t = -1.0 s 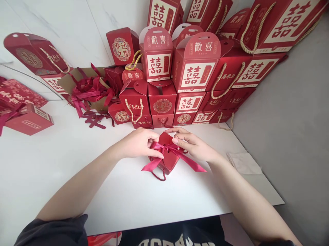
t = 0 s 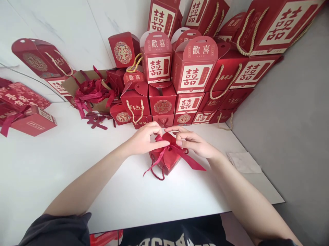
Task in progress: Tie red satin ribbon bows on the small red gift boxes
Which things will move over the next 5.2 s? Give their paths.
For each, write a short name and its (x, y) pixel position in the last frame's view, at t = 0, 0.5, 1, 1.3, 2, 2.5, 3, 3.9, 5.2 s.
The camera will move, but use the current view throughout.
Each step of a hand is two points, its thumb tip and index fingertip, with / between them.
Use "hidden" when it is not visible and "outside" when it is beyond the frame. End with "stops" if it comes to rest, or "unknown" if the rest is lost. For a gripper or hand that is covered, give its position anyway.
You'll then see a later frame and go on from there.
small red gift box with red cord handle: (166, 156) (170, 157) (167, 156) (161, 147) (163, 153) (164, 153) (165, 151) (167, 151) (165, 154)
red satin ribbon: (168, 147) (171, 149) (166, 148) (154, 161) (164, 142) (164, 144) (164, 146) (163, 148) (162, 146)
left hand: (169, 143)/(159, 142) (171, 150)/(167, 149) (162, 145)/(159, 146) (163, 147)/(151, 150) (167, 147)/(146, 143) (166, 141)/(147, 143) (171, 149)/(150, 144) (167, 149)/(148, 146) (160, 141)/(145, 143)
right hand: (177, 142)/(184, 151) (175, 132)/(178, 148) (178, 155)/(176, 143) (156, 172)/(151, 161) (177, 170)/(175, 173) (180, 152)/(191, 158) (179, 180)/(191, 178) (171, 137)/(180, 146) (171, 141)/(173, 145)

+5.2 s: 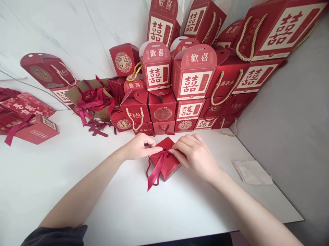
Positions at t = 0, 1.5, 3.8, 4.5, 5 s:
small red gift box with red cord handle: (167, 162) (170, 163) (5, 159) stops
red satin ribbon: (164, 154) (167, 156) outside stops
small red gift box with gold cord handle: (136, 109) (136, 109) (136, 109) (136, 109) (124, 124)
left hand: (161, 149)/(146, 152) (169, 162)/(149, 151) (31, 136)/outside (122, 98)/(121, 102) (98, 111)/(100, 122)
right hand: (172, 150)/(175, 154) (172, 145)/(181, 153) (181, 139)/(180, 154) (178, 143)/(180, 150) (180, 140)/(182, 147)

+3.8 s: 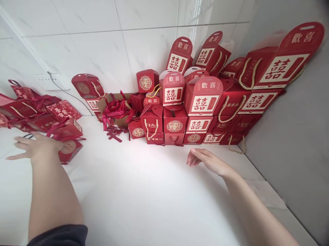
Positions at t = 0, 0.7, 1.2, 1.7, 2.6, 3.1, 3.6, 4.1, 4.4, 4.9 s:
small red gift box with gold cord handle: (152, 120) (153, 119) (146, 130) (180, 169) (180, 167) (177, 165) stops
red satin ribbon: hidden hidden hidden hidden hidden hidden hidden (113, 109) (113, 113) (132, 125)
left hand: (71, 134)/(40, 124) (144, 110)/(141, 113) (131, 119)/(129, 127) (171, 155)/(177, 147) (165, 157)/(177, 162) (163, 140)/(164, 140) (121, 123)/(120, 119) (112, 112)/(109, 109) (116, 119)/(110, 118) unknown
right hand: (191, 149)/(190, 163) (188, 152)/(190, 160) (190, 149)/(192, 157) (182, 168)/(179, 160) (192, 166)/(189, 162) (187, 156)/(182, 154) (187, 155)/(182, 153) (188, 155)/(182, 153) (187, 156)/(182, 154) (189, 155)/(185, 152)

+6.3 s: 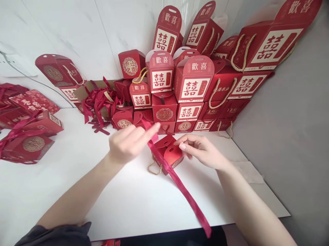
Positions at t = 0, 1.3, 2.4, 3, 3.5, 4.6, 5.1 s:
red satin ribbon: (167, 167) (169, 180) (169, 178) (169, 177) (169, 178) (168, 143) (160, 137)
left hand: (147, 132)/(158, 127) (159, 147)/(166, 147) (171, 150)/(176, 146) (162, 140)/(167, 136) (161, 137)/(164, 137) (120, 107)/(120, 108) (96, 101)/(93, 104)
right hand: (180, 152)/(174, 152) (177, 152)/(173, 136) (177, 149)/(173, 134) (175, 146)/(171, 146) (172, 140)/(166, 144) (182, 134)/(183, 144) (184, 167)/(182, 168)

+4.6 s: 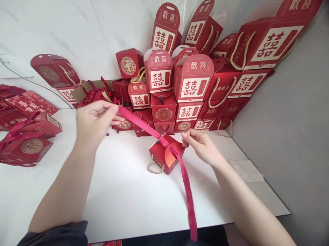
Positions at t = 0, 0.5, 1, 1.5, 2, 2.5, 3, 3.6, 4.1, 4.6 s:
red satin ribbon: (168, 144) (160, 138) (148, 137) (169, 139) (160, 133) (161, 134) (163, 134) (167, 134) (173, 126) (184, 117)
left hand: (118, 108)/(119, 109) (94, 103)/(91, 106) (59, 94)/(54, 101) (104, 85)/(105, 98) (161, 113)/(155, 115) (164, 118)/(155, 116) (167, 119)/(158, 113) (172, 124)/(163, 116) (167, 144)/(172, 109) (166, 160)/(174, 141)
right hand: (182, 134)/(183, 144) (184, 167)/(183, 168) (198, 138)/(199, 138) (198, 97)/(209, 78) (164, 121)/(164, 110) (166, 118)/(166, 121) (166, 119)/(169, 119) (172, 112)/(173, 115) (178, 114)/(183, 118) (197, 99)/(200, 106)

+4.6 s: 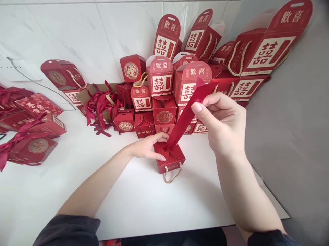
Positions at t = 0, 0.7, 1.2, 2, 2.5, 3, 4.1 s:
small red gift box with gold cord handle: (169, 156) (171, 157) (171, 157) (171, 159) (172, 157) (176, 152) (170, 157)
red satin ribbon: (183, 120) (183, 121) (173, 126) (170, 143) (178, 142) (171, 149) (164, 153)
left hand: (166, 161)/(174, 142) (171, 152)/(177, 152) (173, 154)/(175, 153) (173, 154)/(173, 153) (173, 152)/(174, 153) (174, 148)/(176, 151) (172, 150)/(173, 151)
right hand: (195, 104)/(198, 110) (192, 102)/(196, 108) (181, 111)/(181, 112) (172, 146)/(169, 143) (188, 136)/(189, 139) (154, 161)/(152, 167) (177, 159)/(178, 161)

